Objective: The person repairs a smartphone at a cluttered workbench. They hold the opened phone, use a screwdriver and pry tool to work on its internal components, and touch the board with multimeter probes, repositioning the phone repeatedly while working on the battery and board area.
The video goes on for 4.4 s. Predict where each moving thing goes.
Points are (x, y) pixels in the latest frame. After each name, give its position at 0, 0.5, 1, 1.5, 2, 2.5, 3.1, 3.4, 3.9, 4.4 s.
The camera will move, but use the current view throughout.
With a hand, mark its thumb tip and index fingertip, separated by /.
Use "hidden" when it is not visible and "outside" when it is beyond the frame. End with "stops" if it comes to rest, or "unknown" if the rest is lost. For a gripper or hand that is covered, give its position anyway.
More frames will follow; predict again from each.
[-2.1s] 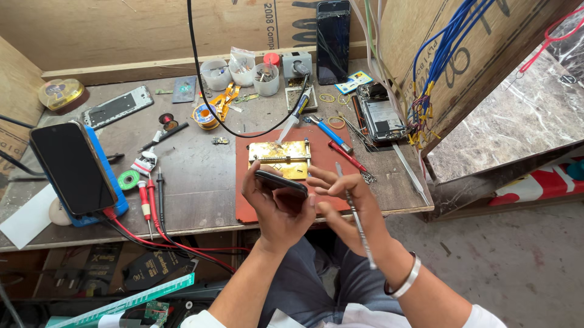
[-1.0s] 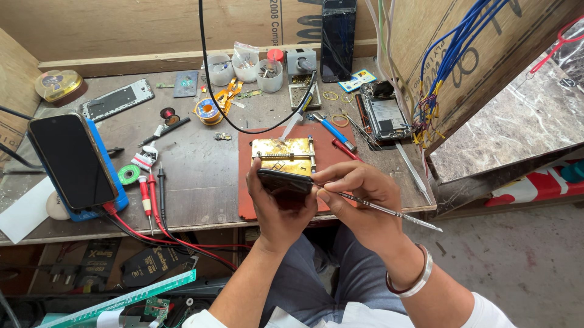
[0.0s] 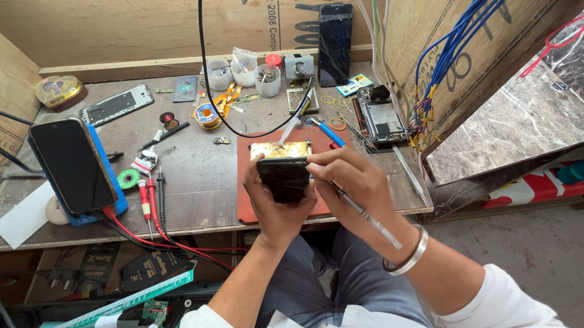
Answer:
black smartphone body: (284, 178) (286, 182) (288, 184) (293, 184) (294, 189) (301, 184) (315, 178) stops
thin metal pry tool: (363, 213) (393, 208) (361, 183) (343, 194) (323, 170) (365, 167) (400, 185) (401, 171) (410, 170) (406, 170)
left hand: (313, 185)/(260, 156) (314, 188)/(255, 159) (316, 190)/(264, 157) (321, 190)/(275, 160) (323, 188)/(274, 160) (327, 187)/(286, 162) (335, 185)/(306, 168) stops
right hand: (314, 178)/(316, 171) (329, 190)/(337, 187) (304, 183)/(308, 175) (288, 179)/(292, 173) (279, 181)/(274, 171) (312, 182)/(311, 174) (343, 178)/(345, 174) stops

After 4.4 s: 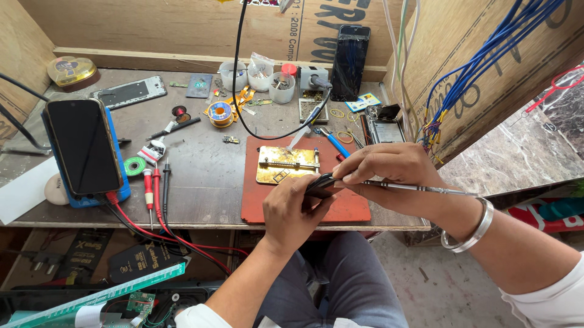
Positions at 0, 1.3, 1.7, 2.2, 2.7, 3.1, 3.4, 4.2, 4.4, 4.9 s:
black smartphone body: (321, 186) (320, 183) (313, 181) (285, 184) (270, 178) (274, 180) (275, 184) (272, 181) (279, 180) (289, 177)
black phone back cover: hidden hidden hidden hidden hidden hidden hidden (276, 182) (282, 181) (291, 178)
thin metal pry tool: (411, 187) (385, 167) (416, 159) (361, 203) (326, 213) (322, 208) (323, 206) (325, 204) (332, 199) (338, 202)
left hand: (334, 195)/(314, 174) (332, 195)/(311, 167) (325, 194)/(296, 167) (307, 207)/(261, 146) (267, 199)/(264, 135) (271, 202)/(254, 135) (277, 208)/(256, 138) (276, 197)/(256, 139) (287, 194)/(260, 136) (287, 185)/(275, 141)
right hand: (350, 189)/(352, 182) (339, 175)/(336, 165) (362, 150)/(357, 142) (319, 199)/(323, 185) (278, 222)/(298, 188) (278, 225)/(297, 188) (280, 225)/(299, 188) (281, 216)/(300, 188) (288, 210)/(302, 181) (293, 211)/(311, 179)

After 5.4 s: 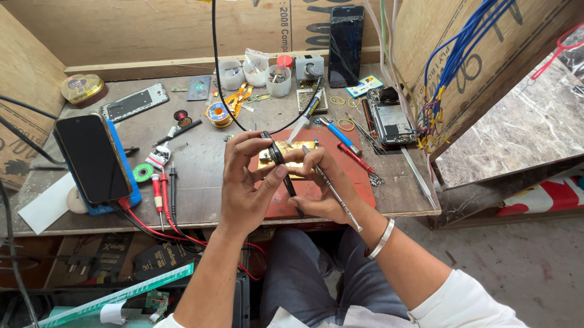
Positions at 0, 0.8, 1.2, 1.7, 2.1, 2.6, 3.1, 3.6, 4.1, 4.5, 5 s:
black smartphone body: (281, 169) (278, 172) (275, 171) (271, 173) (269, 173) (270, 180) (270, 180) (255, 183) (240, 175) stops
black phone back cover: (284, 170) (282, 173) (281, 171) (280, 172) (280, 171) (288, 167) (297, 161) (326, 151) (370, 164) (340, 159) (343, 159)
thin metal pry tool: (333, 190) (328, 187) (324, 186) (331, 191) (330, 193) (335, 194) (349, 197) (382, 189) (430, 187) (391, 172) (399, 182)
left hand: (282, 167)/(270, 142) (277, 170)/(263, 142) (276, 171)/(261, 143) (269, 172)/(256, 143) (268, 173)/(254, 144) (263, 172)/(249, 145) (262, 171)/(245, 144) (221, 172)/(218, 150) (198, 155)/(217, 132) stops
right hand: (291, 202)/(306, 173) (289, 204)/(299, 171) (288, 202)/(297, 172) (287, 201)/(307, 173) (287, 199)/(305, 174) (291, 195)/(310, 169) (309, 185)/(326, 173) (344, 168)/(362, 163) (390, 165)/(405, 165) (359, 158)/(375, 159) (367, 158)/(386, 161)

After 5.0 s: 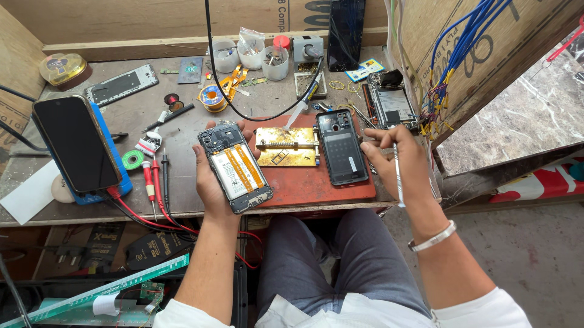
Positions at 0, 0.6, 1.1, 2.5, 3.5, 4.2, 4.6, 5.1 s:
black smartphone body: (235, 168) (243, 170) (248, 174) (252, 179) (252, 180) (246, 176) (238, 177) (232, 175)
thin metal pry tool: (398, 170) (393, 215) (322, 189) (324, 193) (324, 194) (323, 192) (364, 214) (413, 156)
left hand: (192, 146)/(213, 120) (201, 147)/(223, 122) (208, 148)/(231, 122) (214, 149)/(243, 125) (215, 149)/(244, 126) (204, 148)/(230, 123) (198, 149)/(222, 125) (193, 149)/(217, 124)
right hand: (366, 146)/(385, 149) (360, 188)/(361, 201) (303, 177)/(298, 169) (300, 182)/(295, 172) (300, 182)/(295, 172) (300, 182)/(296, 173) (334, 205)/(319, 196) (410, 178)/(430, 192)

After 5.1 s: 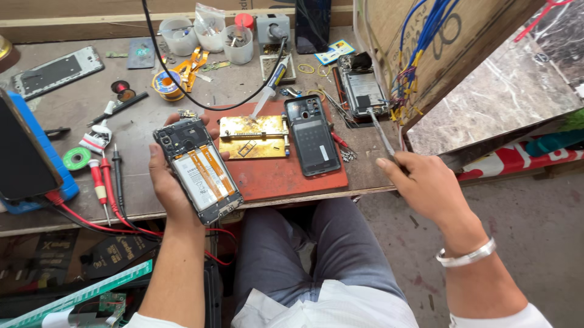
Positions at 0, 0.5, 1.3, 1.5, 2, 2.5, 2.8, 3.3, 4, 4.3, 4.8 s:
black smartphone body: (198, 169) (199, 168) (200, 169) (200, 167) (199, 167) (204, 168) (211, 168) (215, 181) (255, 182) (262, 175) (262, 164)
thin metal pry tool: (385, 141) (363, 129) hidden hidden hidden (357, 127) stops
red screwdriver: (339, 139) (339, 139) (339, 139) (335, 138) (350, 126) (392, 131) (346, 166) (331, 175) (310, 183) (313, 176) (306, 160)
gold circuit board holder: (255, 137) (255, 137) (255, 137) (255, 137) (255, 137) (255, 137) (255, 137) (255, 137) (255, 137) (254, 135) (251, 125)
left hand: (151, 144)/(177, 115) (152, 142)/(180, 115) (152, 141)/(182, 113) (152, 142)/(181, 114) (151, 142)/(180, 113) (157, 144)/(182, 113) (174, 149)/(179, 120) (187, 193)/(154, 149) (226, 210)/(206, 166) (234, 202)/(213, 157) (238, 192)/(214, 152)
right hand: (383, 164)/(402, 176) (367, 142)/(379, 134) (345, 147)/(348, 139) (344, 149)/(346, 140) (369, 128)/(368, 122) (415, 151)/(410, 151) (368, 187)/(349, 176) (329, 204)/(325, 195) (292, 207)/(302, 174) (297, 190)/(306, 166) (299, 178)/(307, 158)

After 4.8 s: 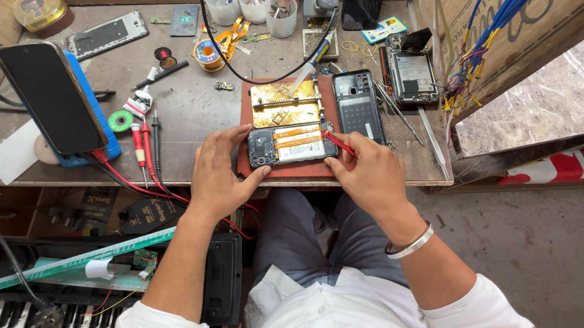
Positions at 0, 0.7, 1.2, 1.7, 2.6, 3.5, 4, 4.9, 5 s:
black smartphone body: (292, 144) (294, 147) (295, 149) (294, 151) (287, 150) (287, 152) (286, 151) stops
red screwdriver: (340, 144) (361, 138) (328, 126) (319, 121) (305, 123) stops
left hand: (266, 170)/(246, 127) (268, 170)/(253, 128) (278, 172)/(260, 131) (276, 174)/(269, 154) (267, 160)/(262, 157) (262, 159)/(257, 161) (265, 166)/(260, 161) (264, 156)/(263, 147) (264, 152)/(263, 145)
right hand: (328, 162)/(338, 143) (365, 148)/(350, 145) (316, 142)/(335, 102) (307, 139)/(340, 92) (294, 141)/(322, 91) stops

